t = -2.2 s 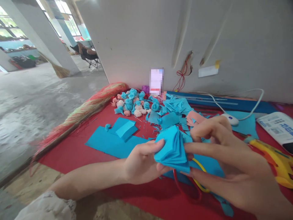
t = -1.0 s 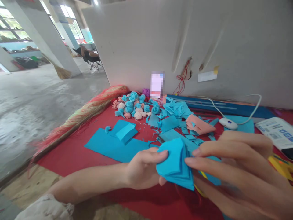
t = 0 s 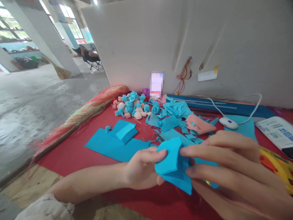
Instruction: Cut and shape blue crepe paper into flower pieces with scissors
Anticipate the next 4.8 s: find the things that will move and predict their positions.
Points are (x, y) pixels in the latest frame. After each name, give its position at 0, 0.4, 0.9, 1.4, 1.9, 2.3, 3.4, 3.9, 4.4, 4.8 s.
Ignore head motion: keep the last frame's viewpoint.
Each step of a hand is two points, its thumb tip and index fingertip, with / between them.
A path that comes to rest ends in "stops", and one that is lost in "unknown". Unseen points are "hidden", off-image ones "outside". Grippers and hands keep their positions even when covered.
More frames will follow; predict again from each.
left hand: (167, 145)/(163, 173) (164, 148)/(160, 175) (166, 147)/(162, 173) (164, 147)/(159, 173) (164, 146)/(165, 172) (163, 147)/(165, 170) (162, 147)/(161, 172) (164, 146)/(163, 173) (164, 148)/(163, 173) (167, 156)/(165, 184)
right hand: (188, 164)/(188, 175) (189, 158)/(182, 159) (194, 158)/(183, 163) (192, 153)/(188, 159) (189, 163)/(186, 168) unknown

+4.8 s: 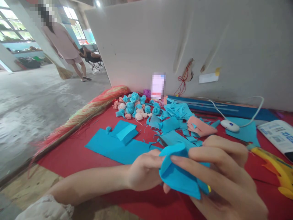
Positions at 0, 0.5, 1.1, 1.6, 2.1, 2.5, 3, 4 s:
petal-shaped blue crepe paper stack: (178, 170) (176, 161) (173, 143) (171, 143) (183, 155) (168, 181) (149, 165) (150, 159)
long blue crepe paper strip: (135, 151) (135, 151) (135, 151) (135, 151) (135, 151) (135, 151) (135, 151) (136, 159)
left hand: (169, 159)/(167, 187) (169, 156)/(177, 183) (168, 150)/(180, 152) (166, 151)/(179, 153) (181, 157)/(176, 167) (168, 180)/(146, 183) (145, 171)/(140, 188) (128, 151)/(130, 152)
right hand: (193, 167)/(174, 162) (209, 170)/(177, 158) (187, 151)/(191, 154) (187, 169)/(174, 158) (182, 153)/(178, 134) (170, 173)/(170, 174) (152, 162)/(155, 162) (150, 154)/(149, 156)

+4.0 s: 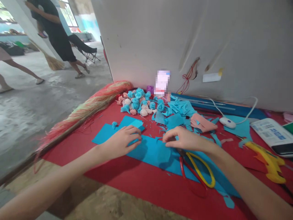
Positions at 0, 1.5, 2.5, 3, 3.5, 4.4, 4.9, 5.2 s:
petal-shaped blue crepe paper stack: (163, 152) (144, 120) (131, 139) (132, 137) stops
square blue crepe paper stack: (135, 125) (135, 125) (135, 125) (129, 121) (129, 122) (197, 135) (201, 154) (190, 149)
long blue crepe paper strip: (150, 152) (147, 157) (155, 164) stops
left hand: (141, 144)/(142, 146) (123, 143)/(125, 140) (124, 141)/(125, 141) (125, 119)/(125, 118) (136, 122)/(134, 120) (194, 135)/(190, 139) (198, 151)/(193, 150) (195, 140)/(185, 144)
right hand: (163, 148)/(161, 149) (148, 117)/(149, 117) (131, 132)/(133, 132) unknown

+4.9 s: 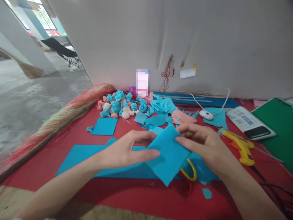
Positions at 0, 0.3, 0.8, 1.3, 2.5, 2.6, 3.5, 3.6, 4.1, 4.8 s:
square blue crepe paper stack: (167, 154) (158, 150) (164, 152) (166, 153) (173, 161) (170, 157) (169, 164) (167, 156) (162, 142) (160, 150)
left hand: (159, 152)/(157, 150) (159, 140)/(151, 145) (156, 141)/(143, 150) (153, 139)/(140, 153) (157, 157)/(162, 156) (156, 154)/(158, 161) (154, 154)/(162, 150) (154, 148)/(161, 137) (153, 141)/(156, 130) (152, 144)/(163, 145)
right hand: (173, 139)/(172, 137) (161, 154)/(160, 148) (168, 143)/(168, 143) (175, 141)/(168, 136) (179, 146)/(176, 138) (174, 149)/(169, 133) (179, 151)/(173, 149) (175, 146)/(170, 137) (172, 134)/(168, 135) (165, 144)/(162, 137)

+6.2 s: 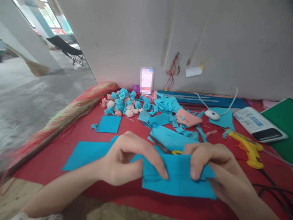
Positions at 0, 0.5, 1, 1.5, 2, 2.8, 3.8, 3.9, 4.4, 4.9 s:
square blue crepe paper stack: (178, 175) (173, 174) (177, 180) (164, 167) (169, 161) (176, 165) (174, 178) (172, 177) (172, 162) (167, 169)
left hand: (153, 162)/(168, 191) (145, 162)/(158, 183) (154, 166)/(163, 183) (142, 154)/(151, 171) (149, 152)/(168, 160) (157, 152)/(176, 159) (155, 160)/(150, 192) (153, 159)/(146, 189) (153, 132)/(161, 142) (169, 159)/(154, 169)
right hand: (193, 162)/(196, 182) (193, 159)/(197, 189) (176, 163)/(175, 191) (186, 155)/(203, 178) (167, 162)/(161, 155) (181, 157)/(176, 153) (194, 172)/(196, 196) (191, 175)/(197, 196) (182, 159)/(200, 180) (176, 160)/(193, 176)

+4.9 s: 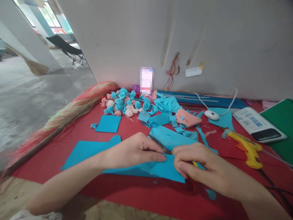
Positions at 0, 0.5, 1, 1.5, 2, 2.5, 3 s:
square blue crepe paper stack: (166, 168) (167, 169) (162, 167) (173, 147) (162, 134) (160, 140) (154, 131)
left hand: (168, 159)/(153, 168) (168, 159)/(167, 163) (170, 157)/(172, 159) (165, 158)/(164, 164) (163, 134)/(166, 133) (165, 138)/(159, 141) (158, 128)/(152, 141)
right hand: (175, 160)/(192, 175) (172, 160)/(184, 175) (171, 143)/(179, 158) (187, 134)/(190, 151) (182, 133)/(173, 142) (164, 144)/(172, 149) (166, 149)/(170, 156)

